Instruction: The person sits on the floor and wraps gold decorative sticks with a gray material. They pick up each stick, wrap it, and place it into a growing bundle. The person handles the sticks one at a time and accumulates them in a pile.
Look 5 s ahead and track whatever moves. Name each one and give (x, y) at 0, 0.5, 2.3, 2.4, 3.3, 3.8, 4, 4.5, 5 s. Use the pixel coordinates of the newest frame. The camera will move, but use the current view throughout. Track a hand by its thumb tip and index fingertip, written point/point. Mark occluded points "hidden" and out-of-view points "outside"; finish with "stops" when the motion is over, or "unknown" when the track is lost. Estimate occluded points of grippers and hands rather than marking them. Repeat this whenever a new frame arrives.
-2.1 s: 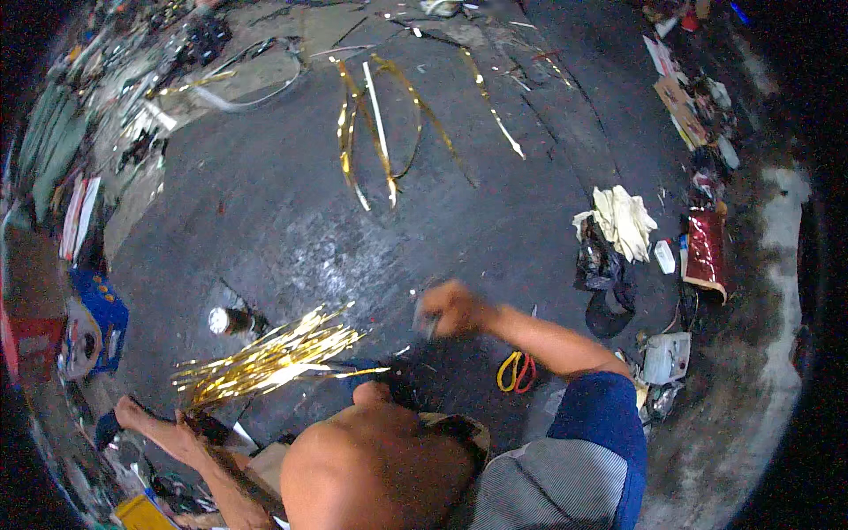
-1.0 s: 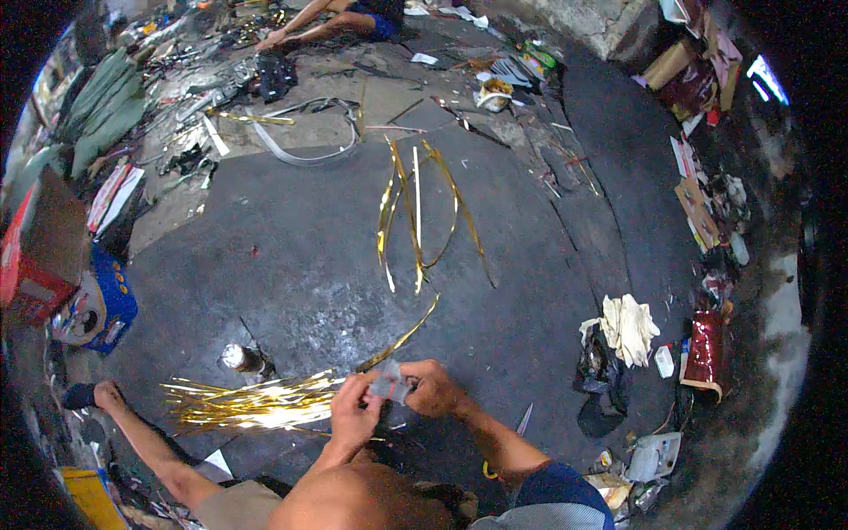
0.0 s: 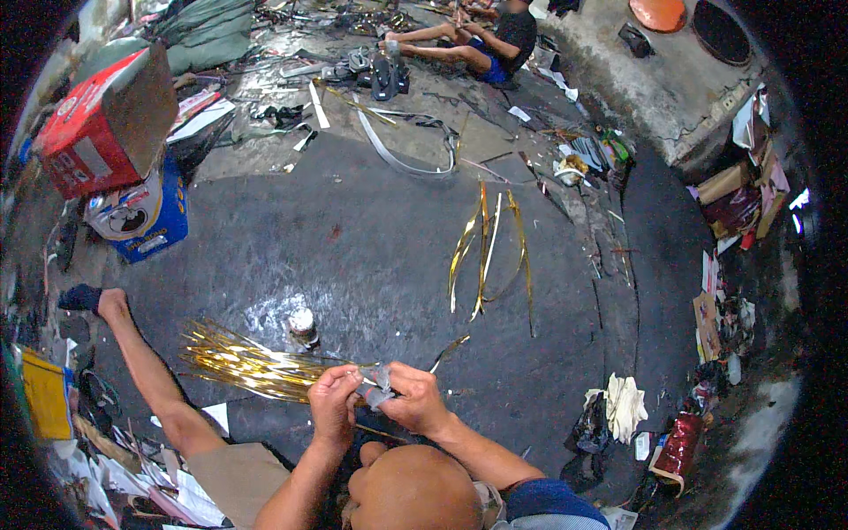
gold foil strip: (437, 360) (326, 385) hidden hidden hidden hidden hidden hidden hidden
gold foil strip: (526, 258) (526, 258) (419, 386) (423, 386) (343, 364) (348, 382) (368, 424) (315, 406) hidden
left hand: (355, 376)/(354, 370) (318, 366)/(316, 366) (334, 405)/(328, 405) (329, 402)/(324, 402) (378, 378)/(373, 367) (339, 374)/(336, 364) (355, 377)/(354, 366) (216, 335)/(217, 335) (156, 325)/(141, 313)
right hand: (373, 393)/(374, 382) (362, 409)/(362, 397) (360, 419)/(346, 412) (358, 418)/(345, 411) (385, 403)/(388, 358) (365, 394)/(370, 381) (377, 391)/(384, 377) (389, 441)/(383, 423) (413, 407)/(416, 396)

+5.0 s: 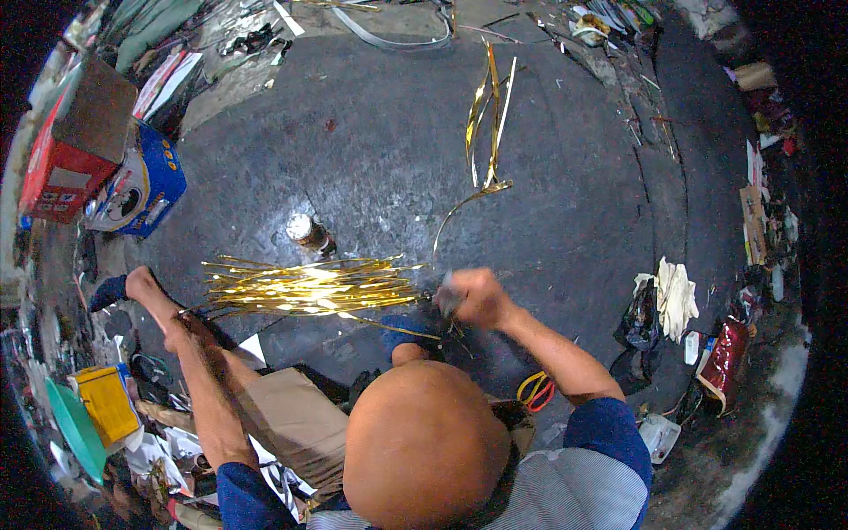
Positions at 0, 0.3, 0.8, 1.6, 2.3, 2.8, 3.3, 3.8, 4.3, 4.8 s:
gold foil strip: (457, 207) (467, 201) (485, 288) (445, 248) (457, 306) (452, 307) (464, 248) (484, 286) (512, 269) (527, 232)
left hand: (173, 284)/(158, 280) (244, 294)/(227, 285) (460, 254)/(462, 246) (490, 263)/(493, 253) (480, 276)/(498, 258) (486, 268)/(482, 260) (489, 309)/(494, 293) (479, 250)/(479, 238) (465, 251)/(464, 242) (455, 262)/(455, 255)
right hand: (440, 301)/(443, 287) (430, 226)/(444, 219) (480, 255)/(481, 247) (458, 296)/(457, 287) (458, 290)/(436, 283) (440, 308)/(445, 289) (453, 292)/(458, 282) (500, 251)/(493, 243) (483, 254)/(509, 244) (468, 264)/(503, 252)

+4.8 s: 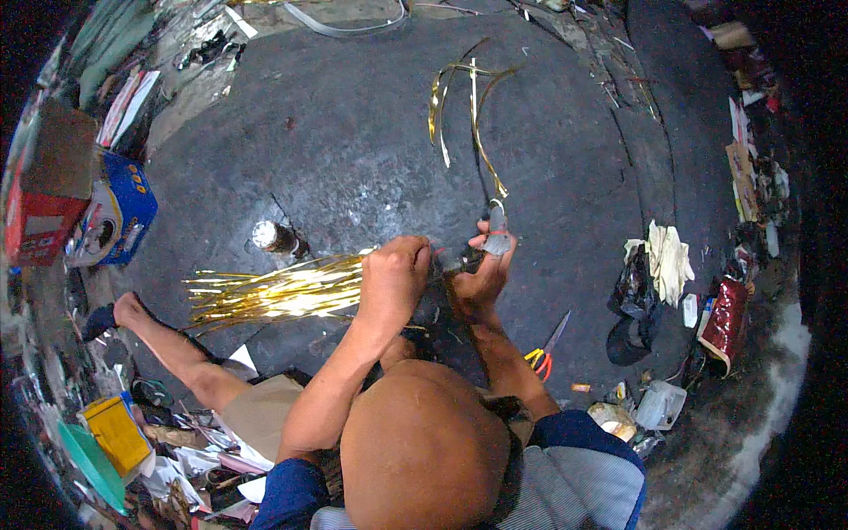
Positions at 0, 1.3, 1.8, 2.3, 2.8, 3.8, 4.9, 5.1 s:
gold foil strip: (498, 212) (484, 216) (476, 214) (469, 220) (478, 216) (481, 249) (469, 222) (467, 223)
left hand: (425, 251)/(425, 244) (428, 252)/(427, 247) (424, 251)/(428, 248) (443, 268)/(441, 264) (427, 260)/(432, 254) (422, 259)/(425, 253) (418, 259)/(423, 255) (425, 261)/(426, 261)
right hand: (441, 251)/(477, 235) (442, 253)/(474, 229) (446, 253)/(474, 228) (456, 254)/(476, 230) (449, 254)/(479, 230) (451, 262)/(477, 231) (460, 272)/(471, 242) (459, 273)/(468, 245)

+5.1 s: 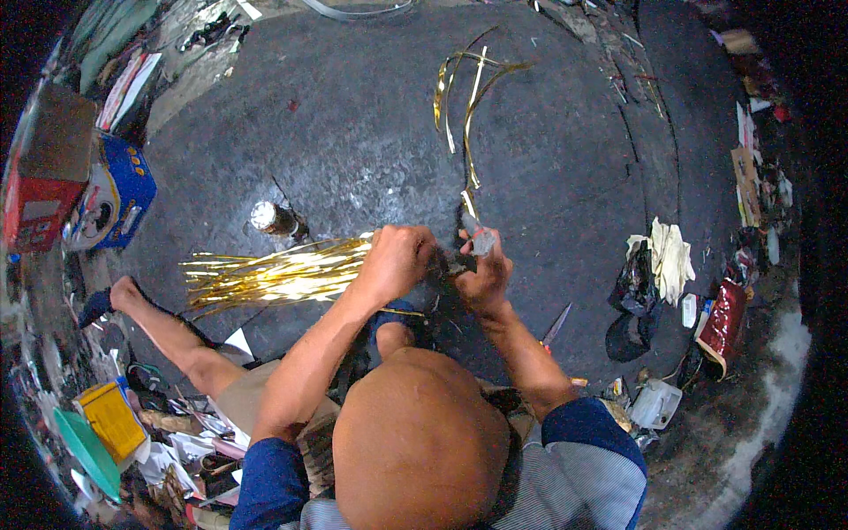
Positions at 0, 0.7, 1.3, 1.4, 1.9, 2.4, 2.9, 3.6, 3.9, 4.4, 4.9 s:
gold foil strip: (470, 209) (461, 208) (470, 229) (473, 231) (452, 229) (439, 230) (439, 234) (430, 238) (450, 239) (461, 250) (459, 300)
left hand: (427, 246)/(427, 247) (462, 301)/(459, 288) (414, 253)/(413, 248) (430, 267)/(430, 258) (425, 282)/(434, 276) (424, 285)/(427, 276) (416, 282)/(414, 282) (416, 287)/(416, 285) (406, 267)/(401, 260) (406, 246)/(418, 262) (418, 214)/(419, 201)
right hand: (461, 260)/(470, 232) (447, 246)/(466, 211) (454, 251)/(469, 229) (459, 254)/(474, 224) (449, 255)/(462, 226) (434, 270)/(450, 244) (428, 278)/(452, 242) (420, 278)/(439, 248) (436, 262)/(463, 235) (460, 283)/(464, 259) (477, 325)/(474, 313)

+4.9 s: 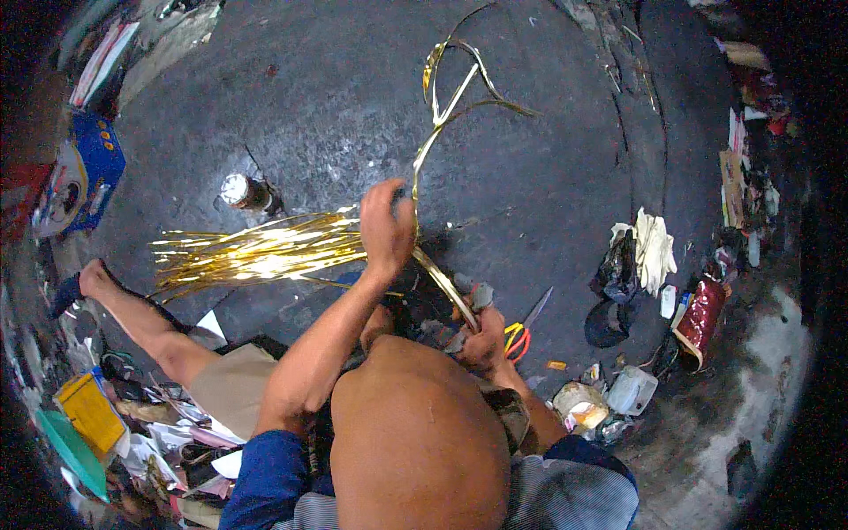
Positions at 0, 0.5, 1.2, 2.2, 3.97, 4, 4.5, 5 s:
gold foil strip: (444, 282) (479, 285) (445, 241) (363, 264) (281, 296) (282, 291) (255, 274) hidden
left hand: (404, 188)/(406, 175) (453, 259)/(443, 260) (389, 206)/(401, 200) (351, 261)/(348, 256) (155, 264)/(159, 271) (154, 264)/(157, 271) (143, 265)/(96, 247) (380, 247)/(373, 227)
right hand: (461, 308)/(457, 295) (519, 287)/(543, 248) (510, 267)/(515, 246) (368, 279)/(373, 266) (400, 322)/(399, 307) (398, 318)/(399, 305) (427, 264)/(430, 254) (406, 228)/(389, 218)

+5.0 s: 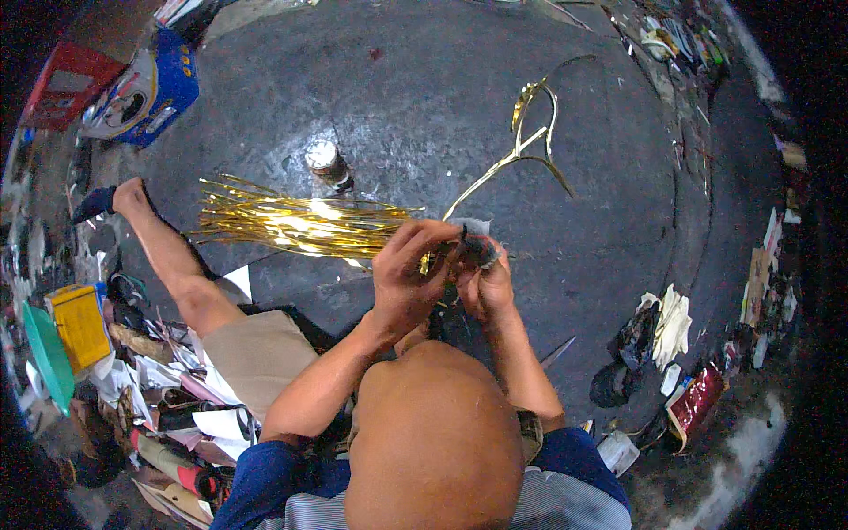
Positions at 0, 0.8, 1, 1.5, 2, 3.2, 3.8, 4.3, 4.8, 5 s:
gold foil strip: (480, 182) (480, 182) (480, 182) (480, 182) (480, 182) (383, 210) (389, 183) (445, 216) (431, 219) (430, 223)
gold foil strip: (543, 162) (543, 162) (543, 162) (543, 162) (533, 154) (606, 251) stops
gold foil strip: (546, 90) (546, 90) (546, 90) (546, 90) (546, 90) (489, 288) (526, 274) (562, 321) stops
left hand: (453, 254)/(455, 233) (451, 268)/(456, 253) (455, 282)/(456, 274) (408, 229)/(406, 230) (423, 268)/(421, 264) (353, 159)/(426, 217) (422, 151)/(478, 184) (409, 195)/(411, 190) (425, 217)/(421, 207) (416, 220)/(412, 209)
right hand: (477, 243)/(462, 229) (485, 243)/(474, 222) (495, 245)/(452, 228) (505, 221)/(487, 220) (539, 141)/(566, 139) (468, 253)/(461, 227) (568, 253)/(584, 236) (507, 211)/(513, 197) (456, 249)/(463, 239) (448, 250)/(456, 241)

